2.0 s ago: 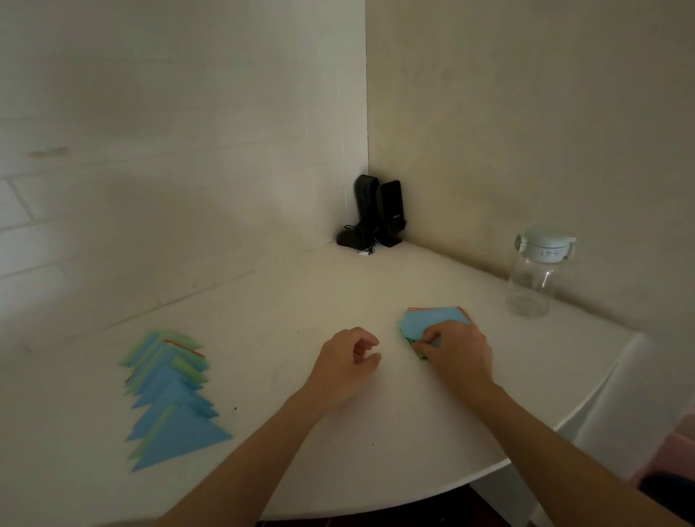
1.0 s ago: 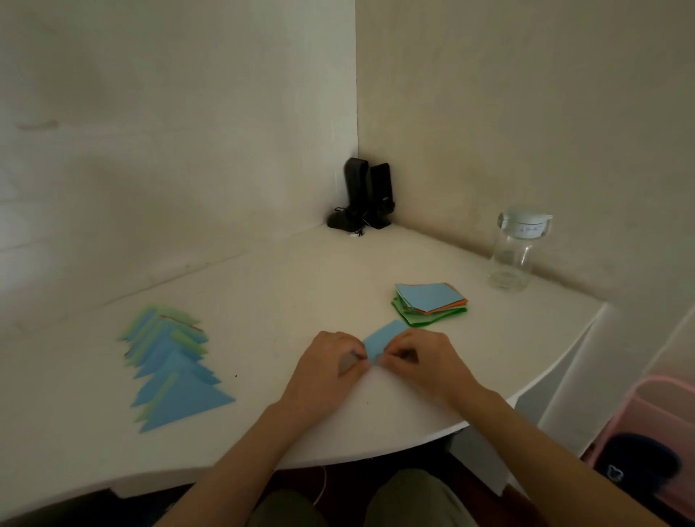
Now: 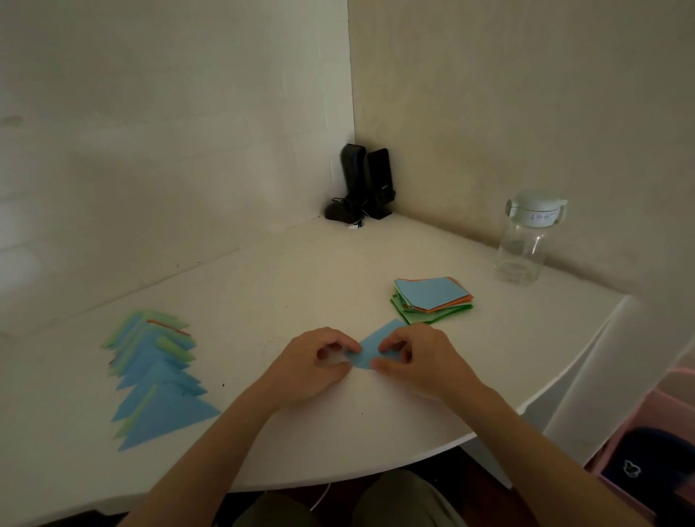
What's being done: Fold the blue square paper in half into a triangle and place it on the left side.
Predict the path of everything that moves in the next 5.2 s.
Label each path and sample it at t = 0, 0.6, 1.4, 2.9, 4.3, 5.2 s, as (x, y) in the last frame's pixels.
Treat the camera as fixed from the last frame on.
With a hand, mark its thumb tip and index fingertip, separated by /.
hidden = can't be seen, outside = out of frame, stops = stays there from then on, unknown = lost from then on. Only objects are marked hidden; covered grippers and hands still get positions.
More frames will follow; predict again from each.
blue square paper: (376, 346) (352, 339) (357, 339) (323, 357) (255, 308) (222, 297)
left hand: (346, 362)/(359, 348) (337, 357)/(344, 354) (349, 348)/(338, 330) (309, 361)/(302, 361) (238, 303)/(237, 302) (364, 286)/(362, 274)
right hand: (374, 359)/(381, 347) (357, 353)/(360, 345) (361, 354)/(372, 334) (331, 361)/(345, 346) (284, 327)/(287, 311) (374, 307)/(377, 286)

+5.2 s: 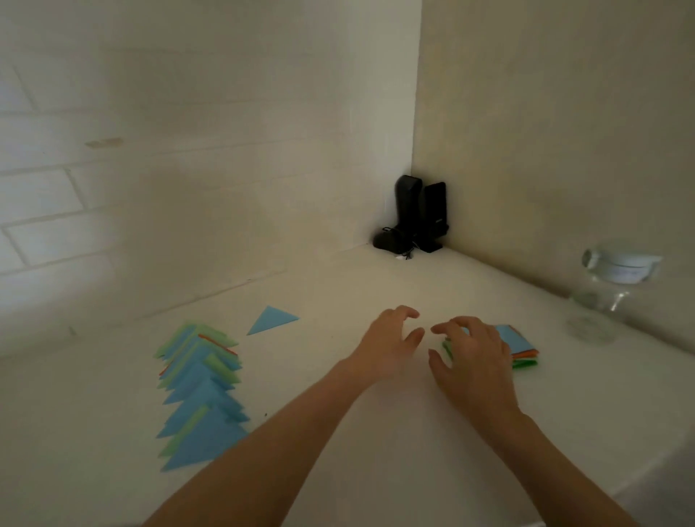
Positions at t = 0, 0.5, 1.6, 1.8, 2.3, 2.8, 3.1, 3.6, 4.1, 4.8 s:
blue square paper: (510, 338) (474, 336) (389, 333) (370, 365) (345, 391) (343, 393) (341, 393) (353, 398) (357, 399) (363, 395)
stack of colored paper squares: (496, 346) (471, 347) (411, 338) stops
left hand: (421, 327)/(418, 312) (449, 330)/(444, 309) (353, 358)/(357, 336) (345, 392)/(352, 360) (342, 400)/(337, 402) (330, 404)/(338, 399) (315, 417)/(340, 390) (345, 413)/(354, 398) (357, 401)/(353, 389) (350, 399)/(343, 379)
right hand: (431, 351)/(435, 329) (462, 365)/(486, 333) (392, 353)/(402, 347) (372, 401)/(379, 390) (353, 408)/(360, 410) (362, 410)/(359, 395) (348, 398)/(354, 403) (369, 395)/(368, 404) (374, 420)/(380, 412) (376, 410)/(379, 381)

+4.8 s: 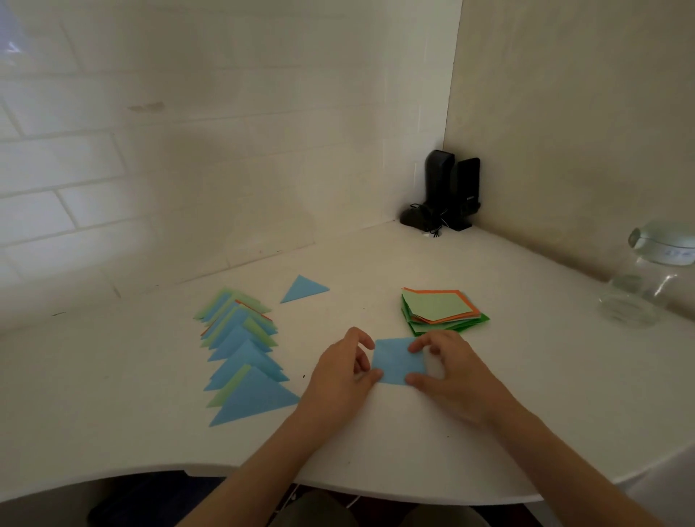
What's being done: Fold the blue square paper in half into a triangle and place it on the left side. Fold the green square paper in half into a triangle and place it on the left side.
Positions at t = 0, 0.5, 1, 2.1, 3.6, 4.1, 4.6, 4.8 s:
blue square paper: (399, 361) (407, 362) (400, 366) (387, 362) (310, 293) stops
light green square paper: (435, 305) (435, 305) (435, 305) (435, 305) (419, 306) (406, 333) (422, 358) (423, 355)
left hand: (380, 366)/(374, 348) (418, 378)/(395, 380) (384, 382)/(388, 380) (361, 352)/(360, 349) (304, 293)/(296, 278) (407, 342)/(413, 326) (406, 380)/(404, 376) (413, 373)/(401, 374)
right hand: (405, 378)/(409, 351) (441, 372)/(422, 352) (404, 382)/(398, 358) (407, 364)/(418, 356) (408, 325)/(412, 329) (404, 351)/(422, 346) (412, 385)/(419, 382) (420, 376)/(427, 379)

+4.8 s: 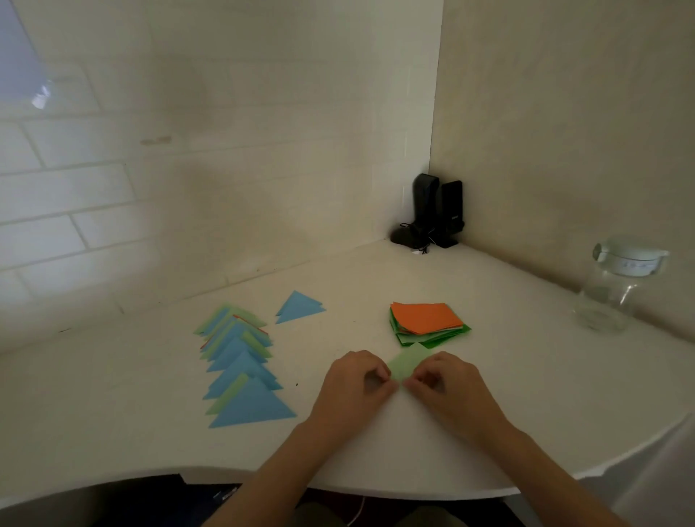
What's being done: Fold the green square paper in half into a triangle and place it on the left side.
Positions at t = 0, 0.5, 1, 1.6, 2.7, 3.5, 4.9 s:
light green square paper: (407, 362) (404, 366) (396, 368) (401, 375) (396, 372) (379, 377) (384, 376)
left hand: (398, 379)/(388, 379) (385, 379)/(391, 371) (375, 396)/(395, 364) (391, 385)/(382, 388) (365, 370)/(390, 376) (369, 375)/(367, 367) (374, 365)/(368, 358)
right hand: (406, 382)/(412, 384) (408, 385)/(412, 369) (394, 373)/(401, 378) (406, 405)/(411, 395) (434, 375)/(406, 350) (393, 379)/(392, 377) (398, 372)/(405, 370)

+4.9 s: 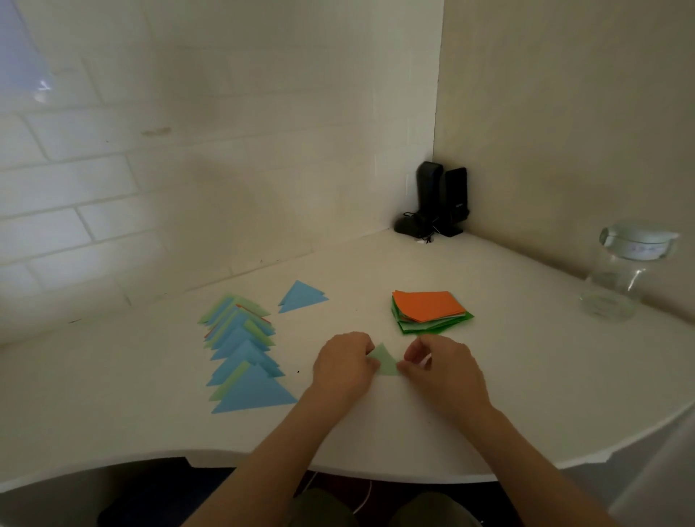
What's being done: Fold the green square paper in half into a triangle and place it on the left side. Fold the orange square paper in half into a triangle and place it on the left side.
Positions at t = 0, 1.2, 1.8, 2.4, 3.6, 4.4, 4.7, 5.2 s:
light green square paper: (383, 362) (326, 298) (305, 302) stops
orange square paper: (428, 304) (421, 301) (398, 348) (391, 348) (386, 362) (388, 356) stops
left hand: (375, 352)/(369, 345) (324, 284)/(317, 284) (390, 377)/(387, 363) (380, 369)/(379, 363) (365, 389)/(383, 361) (386, 365)/(376, 364) (386, 361)/(369, 360) (378, 360)/(367, 360)
right hand: (399, 359)/(405, 357) (405, 321)/(414, 323) (383, 368)/(393, 375) (377, 369)/(397, 371) (390, 363)/(404, 377) (392, 376)/(400, 374) (390, 364)/(409, 374) (392, 369)/(399, 350)

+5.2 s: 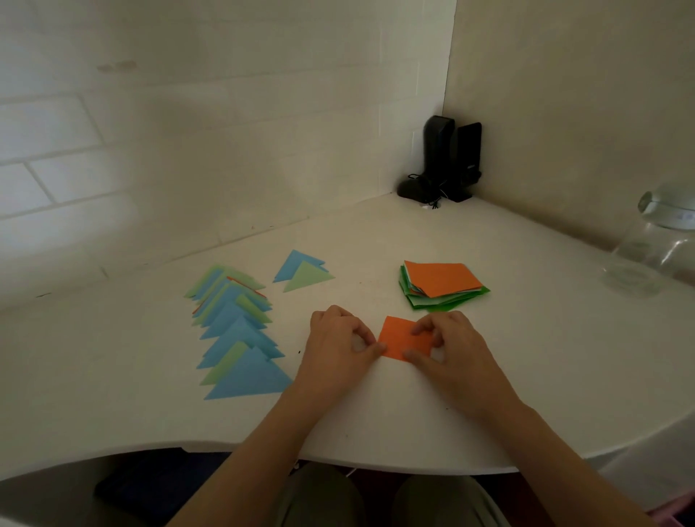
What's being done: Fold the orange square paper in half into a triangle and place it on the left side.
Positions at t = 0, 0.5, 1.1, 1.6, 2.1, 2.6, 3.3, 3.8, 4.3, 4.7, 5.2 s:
orange square paper: (405, 339) (411, 344) (404, 351) (384, 343) (384, 344) (384, 346) (369, 323) (313, 279) (325, 282) (308, 284) (308, 284)
orange square paper: (442, 278) (442, 278) (442, 278) (442, 278) (442, 278) (442, 278) (442, 278) (433, 273) (437, 278) (423, 315) (404, 335)
left hand: (387, 339)/(375, 340) (381, 338)/(392, 333) (394, 357)/(398, 358) (376, 340)/(363, 342) (375, 335)/(358, 341) (350, 340)/(371, 327) (359, 321)/(352, 325) (301, 275)/(300, 275) (325, 266)/(318, 257) (392, 337)/(407, 310) (387, 363)/(387, 359)
right hand: (403, 349)/(412, 329) (419, 345)/(410, 320) (404, 358)/(394, 337) (394, 337)/(402, 342) (389, 341)/(411, 335) (406, 346)/(414, 327) (428, 302)/(434, 292) (419, 292)/(419, 295) (418, 296)/(425, 296) (403, 328)/(411, 333) (384, 364)/(385, 361)

